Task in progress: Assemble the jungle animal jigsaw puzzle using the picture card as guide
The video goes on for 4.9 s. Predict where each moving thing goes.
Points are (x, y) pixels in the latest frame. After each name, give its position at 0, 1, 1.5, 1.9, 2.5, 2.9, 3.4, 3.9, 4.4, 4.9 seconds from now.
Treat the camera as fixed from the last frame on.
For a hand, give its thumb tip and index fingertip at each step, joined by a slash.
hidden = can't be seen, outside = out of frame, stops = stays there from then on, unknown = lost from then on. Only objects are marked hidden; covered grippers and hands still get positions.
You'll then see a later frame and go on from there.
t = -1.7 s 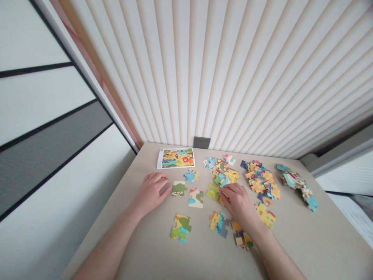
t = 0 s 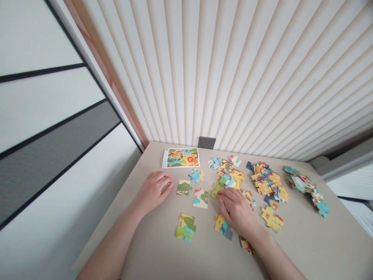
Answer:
green, yellow and red striped puzzle piece: hidden hidden hidden (227, 166) (226, 163) (226, 158) (189, 186) (190, 188) (190, 189) (187, 191)
left hand: (171, 184)/(173, 185) (190, 244)/(190, 222) (177, 193)/(181, 184) (176, 192)/(181, 184) (175, 192)/(179, 184) (176, 192)/(181, 183) (188, 196)/(192, 187) (187, 199)/(188, 176) (188, 201)/(189, 177) (187, 204)/(185, 182)
right hand: (220, 200)/(215, 200) (210, 210)/(203, 207) (210, 211)/(203, 206) (209, 212)/(203, 206) (223, 169)/(222, 156) (219, 163)/(223, 146) (188, 185)/(191, 174) (199, 187)/(200, 192) (201, 192)/(201, 196) (199, 196)/(196, 193)

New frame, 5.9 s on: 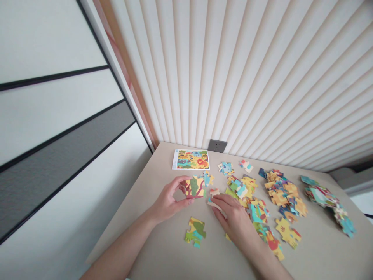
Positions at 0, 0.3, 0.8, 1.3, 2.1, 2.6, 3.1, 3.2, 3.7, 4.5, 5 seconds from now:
green, yellow and red striped puzzle piece: (194, 187) (201, 197) (203, 204) (198, 206) (183, 206) (186, 206) stops
left hand: (193, 200)/(190, 180) (196, 212)/(197, 188) (194, 209)/(201, 187) (193, 200)/(198, 194) (184, 199)/(185, 200) (185, 204)/(184, 200) (171, 199)/(172, 197) (172, 203)/(172, 200) (175, 207)/(175, 203) (177, 212)/(181, 202) (177, 213)/(182, 201)
right hand: (216, 208)/(209, 202) (212, 208)/(209, 194) (209, 208)/(208, 202) (204, 211)/(204, 218) (204, 216)/(201, 219) (204, 216)/(201, 218) (203, 202)/(197, 200) (203, 202)/(197, 198) (203, 201)/(196, 197) (199, 212)/(193, 208) (199, 229)/(194, 221)

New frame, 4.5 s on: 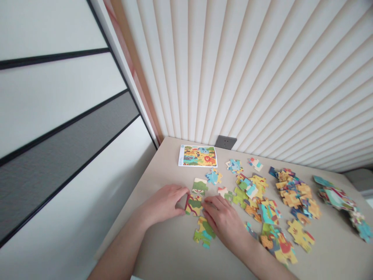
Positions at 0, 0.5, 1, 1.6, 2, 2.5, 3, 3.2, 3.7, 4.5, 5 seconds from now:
jungle picture card: (198, 156) (198, 156) (198, 156) (198, 156) (198, 156) (198, 156) (198, 156) (198, 156) (197, 154) (192, 159) (197, 168)
green, yellow and red striped puzzle piece: (194, 205) (194, 205) (194, 205) (198, 212) (208, 208) (209, 205) (207, 197) stops
dark green and cream puzzle piece: (200, 186) (200, 186) (200, 186) (200, 186) (199, 185) (193, 187) (186, 190) stops
green, yellow and turquoise puzzle piece: (204, 232) (203, 232) (207, 239) (210, 242) stops
left hand: (184, 210)/(188, 200) (184, 211)/(189, 199) (185, 213)/(191, 199) (198, 191)/(201, 176) (197, 190)/(201, 177) (188, 190)/(198, 181) (182, 175)/(186, 166) (180, 169)/(182, 159) (175, 161)/(172, 147) (187, 173)/(194, 167) (188, 174)/(192, 172)
right hand: (207, 212)/(201, 207) (208, 229)/(203, 221) (215, 252)/(209, 236) (201, 222)/(197, 206) (211, 217)/(207, 204) (211, 213)/(207, 200) (215, 183)/(211, 176) (217, 165)/(215, 156) (210, 161)/(211, 154) (205, 190)/(194, 181) (214, 178)/(214, 162)

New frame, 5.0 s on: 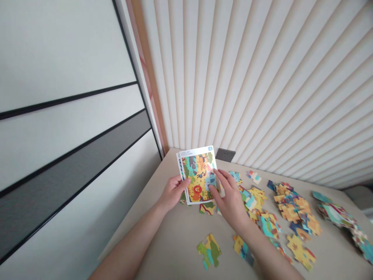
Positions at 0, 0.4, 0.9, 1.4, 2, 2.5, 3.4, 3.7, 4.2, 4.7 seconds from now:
jungle picture card: (198, 176) (203, 180) (204, 181) (200, 167) (191, 165) stops
green, yellow and red striped puzzle piece: (207, 208) (207, 208) (207, 208) (207, 208) (207, 208) (207, 208) (205, 200) (206, 193) stops
blue elephant puzzle piece: (234, 177) (234, 177) (234, 177) (234, 177) (234, 177) (234, 177) (234, 177) (233, 177) (233, 178) (222, 188)
left hand: (190, 181)/(194, 180) (189, 182)/(193, 184) (188, 178)/(189, 176) (184, 173)/(181, 165) (177, 170)/(178, 166) (180, 175)/(184, 172) (202, 208)/(206, 197) (203, 200)/(206, 191) (203, 196)/(208, 190) (209, 203)/(214, 188)
right hand: (213, 186)/(213, 171) (212, 188)/(213, 177) (219, 177)/(216, 166) (213, 164)/(215, 162) (231, 193)/(225, 189) (213, 192)/(215, 178) (220, 186)/(222, 185) (234, 179)/(238, 172) (230, 182)/(236, 174) (217, 195)/(227, 187)

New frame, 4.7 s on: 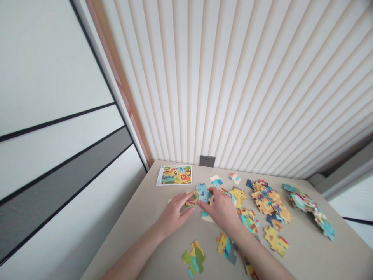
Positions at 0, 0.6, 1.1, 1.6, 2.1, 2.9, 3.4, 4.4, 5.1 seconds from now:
blue elephant puzzle piece: (203, 193) (190, 213) (177, 231) (179, 227) stops
blue and cream edge puzzle piece: (216, 180) (216, 180) (216, 182) (214, 181) (209, 182) (213, 181) stops
turquoise and white striped puzzle piece: (228, 199) (228, 199) (228, 199) (228, 199) (228, 199) (228, 199) (230, 200) (226, 205) (219, 213)
left hand: (192, 209)/(196, 194) (186, 225)/(192, 200) (172, 244)/(184, 220) (174, 215)/(178, 199) (173, 206)/(175, 193) (185, 267)/(195, 238) (223, 218)/(229, 204) (224, 211)/(230, 202) (220, 221)/(223, 208)
right hand: (199, 200)/(209, 191) (199, 201)/(203, 211) (219, 187)/(213, 176) (213, 185)/(211, 174) (205, 193)/(201, 187) (217, 251)/(208, 229) (242, 250)/(237, 231) (248, 264)/(241, 242) (254, 272)/(256, 241)

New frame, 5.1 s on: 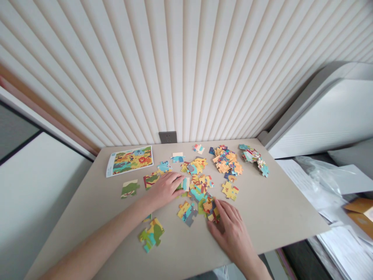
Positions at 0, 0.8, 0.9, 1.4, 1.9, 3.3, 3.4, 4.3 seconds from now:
turquoise and white striped puzzle piece: (184, 184) (180, 174) (181, 174) (178, 175) stops
teal and orange puzzle piece: (192, 168) (192, 168) (192, 168) (195, 168) (188, 158) hidden hidden hidden
yellow patterned puzzle piece: (200, 163) (200, 163) (200, 163) (200, 163) (200, 163) (187, 155) stops
left hand: (185, 191)/(187, 179) (183, 182)/(183, 174) (182, 188)/(183, 181) (148, 217)/(155, 208) (114, 215)/(118, 204) stops
right hand: (212, 221)/(214, 198) (213, 205)/(208, 188) (210, 188)/(205, 178) (195, 172)/(196, 159) (192, 162)/(187, 148) (193, 158)/(193, 152) (192, 162)/(194, 161) (190, 170)/(188, 162)

